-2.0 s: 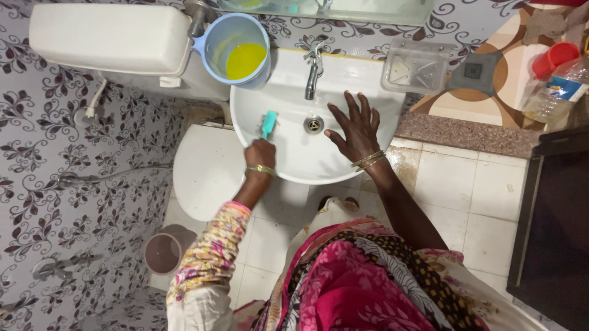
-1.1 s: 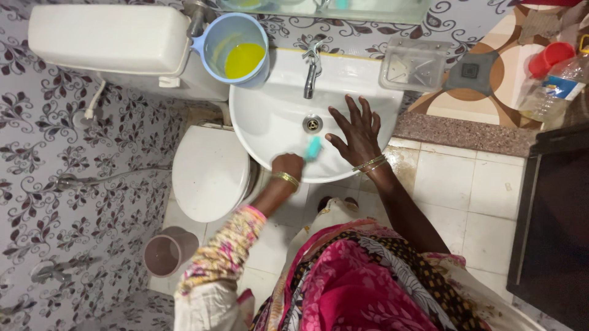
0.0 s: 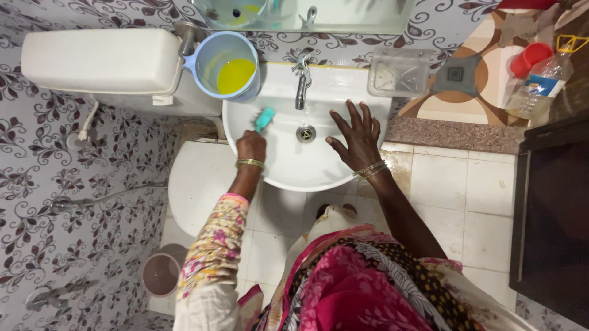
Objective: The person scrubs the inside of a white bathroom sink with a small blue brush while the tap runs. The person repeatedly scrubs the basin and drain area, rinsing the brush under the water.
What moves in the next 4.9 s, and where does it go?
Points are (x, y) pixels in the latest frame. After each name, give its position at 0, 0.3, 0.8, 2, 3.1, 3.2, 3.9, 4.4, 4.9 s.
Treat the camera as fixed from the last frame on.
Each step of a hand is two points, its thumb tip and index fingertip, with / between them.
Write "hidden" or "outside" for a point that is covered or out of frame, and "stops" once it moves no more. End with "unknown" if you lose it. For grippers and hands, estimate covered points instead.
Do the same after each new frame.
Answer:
small turquoise scrub brush: (262, 121) (316, 155) (275, 149) (306, 177) (328, 159) (327, 156) (329, 159) (261, 129) (320, 166)
left hand: (255, 140)/(255, 141) (300, 170)/(300, 171) (275, 170)/(276, 174) (289, 186)/(289, 184) (319, 167)/(317, 162) (323, 161)/(321, 156) (326, 163)/(322, 166) (258, 162)/(260, 166) (315, 170)/(313, 166)
right hand: (327, 140)/(333, 113) (326, 141)/(332, 114) (319, 143)/(323, 116) (302, 152)/(300, 121) (330, 141)/(334, 112) (329, 141)/(332, 113) (322, 143)/(321, 115) (319, 149)/(320, 122) (319, 143)/(321, 114)

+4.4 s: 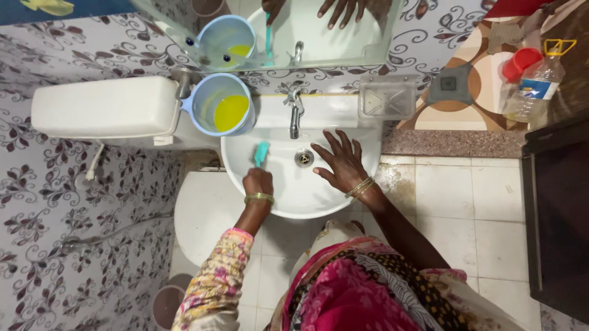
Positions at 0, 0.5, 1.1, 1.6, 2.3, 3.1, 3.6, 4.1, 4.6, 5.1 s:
small turquoise scrub brush: (260, 157) (320, 187) (310, 200) (320, 202) (298, 186) (329, 173) (259, 154) (277, 172) (269, 174) (304, 166)
left hand: (260, 190)/(263, 192) (315, 192)/(314, 188) (309, 204)/(306, 201) (313, 207)/(313, 202) (286, 204)/(286, 205) (322, 182)/(321, 186) (260, 177)/(258, 175) (272, 192)/(275, 196) (278, 192)/(268, 188) (329, 204)/(304, 181)
right hand: (316, 173)/(314, 147) (315, 168)/(313, 140) (294, 185)/(290, 157) (299, 177)/(298, 151) (304, 179)/(304, 153) (315, 173)/(315, 146) (317, 177)/(316, 149) (309, 186)/(307, 164) (278, 183)/(275, 185) (315, 181)/(308, 160)

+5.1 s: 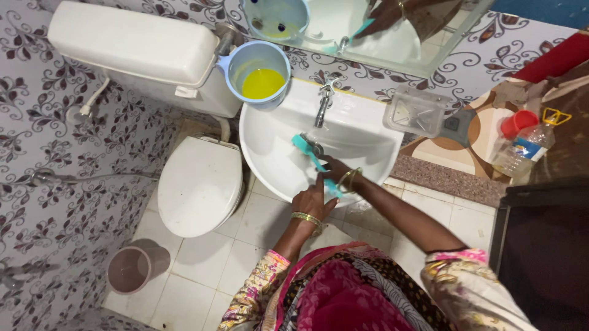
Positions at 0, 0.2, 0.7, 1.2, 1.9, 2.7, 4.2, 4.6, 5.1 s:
small turquoise scrub brush: (313, 159) (336, 155) (358, 152) (326, 144) (278, 144) (296, 179) (303, 156) (314, 173) (354, 149)
left hand: (336, 201)/(317, 171) (343, 201)/(334, 180) (327, 187)/(320, 170) (312, 188)/(306, 171) (290, 175)/(285, 157) (289, 170)/(284, 156) (311, 161)/(302, 147) (307, 162)/(298, 148) (307, 166)/(298, 153)
right hand: (320, 176)/(319, 154) (349, 175)/(343, 155) (381, 162)/(374, 153) (350, 156)/(338, 146) (292, 164)/(288, 153) (311, 186)/(302, 178) (313, 170)/(317, 170) (326, 183)/(322, 176) (374, 163)/(373, 162)

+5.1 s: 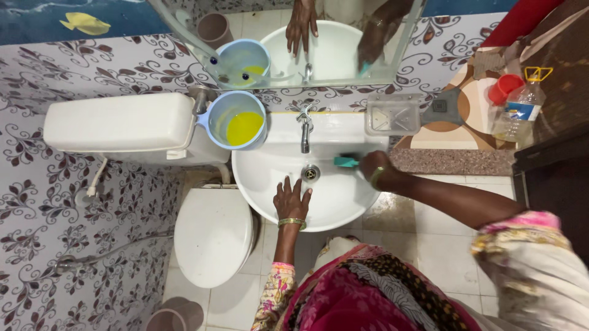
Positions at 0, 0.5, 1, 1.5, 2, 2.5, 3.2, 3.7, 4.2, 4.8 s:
small turquoise scrub brush: (352, 163) (303, 180) (296, 167) (294, 172) (310, 189) (335, 203) (322, 209) (335, 165) (296, 166) (293, 168)
right hand: (375, 172)/(374, 170) (323, 190)/(319, 186) (320, 180)/(313, 171) (315, 185)/(310, 180) (323, 195)/(315, 190) (354, 202)/(346, 198) (342, 209)/(333, 205) (360, 173)/(350, 164) (320, 180)/(314, 173) (316, 184)/(320, 185)

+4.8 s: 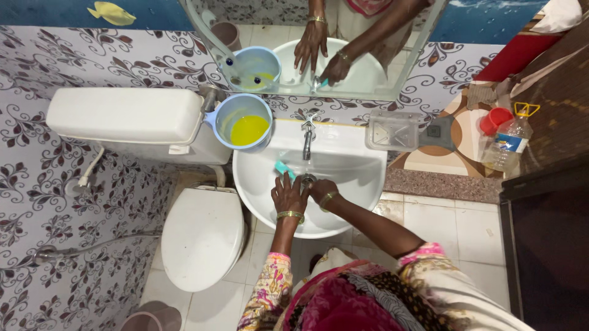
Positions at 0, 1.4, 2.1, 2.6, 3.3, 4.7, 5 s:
small turquoise scrub brush: (289, 173) (306, 204) (361, 176) (288, 179) (304, 203) (321, 216) (287, 176)
left hand: (311, 187)/(300, 176) (303, 187)/(293, 178) (302, 190)/(292, 181) (300, 192)/(290, 181) (298, 190)/(288, 180) (302, 190)/(292, 180) (303, 191)/(293, 180)
right hand: (310, 190)/(314, 192) (324, 218)/(314, 208) (384, 188)/(372, 175) (309, 195)/(300, 187) (318, 206)/(311, 203) (342, 213)/(333, 211) (307, 190)/(302, 182)

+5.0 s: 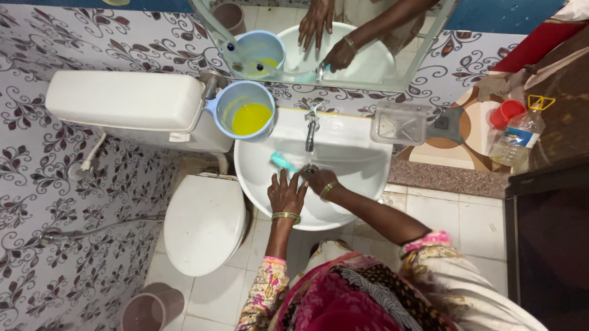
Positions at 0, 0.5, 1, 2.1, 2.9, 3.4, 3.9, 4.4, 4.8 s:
small turquoise scrub brush: (291, 167) (359, 188) (349, 192) (330, 199) (316, 204) (313, 204) (315, 200) (335, 168) (304, 165)
left hand: (306, 183)/(297, 172) (309, 184)/(300, 174) (311, 184)/(302, 174) (293, 172)/(317, 157) (303, 182)/(295, 167) (301, 185)/(292, 172) (303, 188)/(295, 175) (302, 191)/(294, 179) (304, 193)/(296, 181)
right hand: (310, 183)/(306, 174) (374, 183)/(376, 183) (369, 190)/(366, 188) (327, 209)/(331, 192) (332, 218)/(326, 208) (332, 219)/(325, 211) (335, 215)/(327, 207) (352, 182)/(354, 183) (326, 177)/(319, 169)

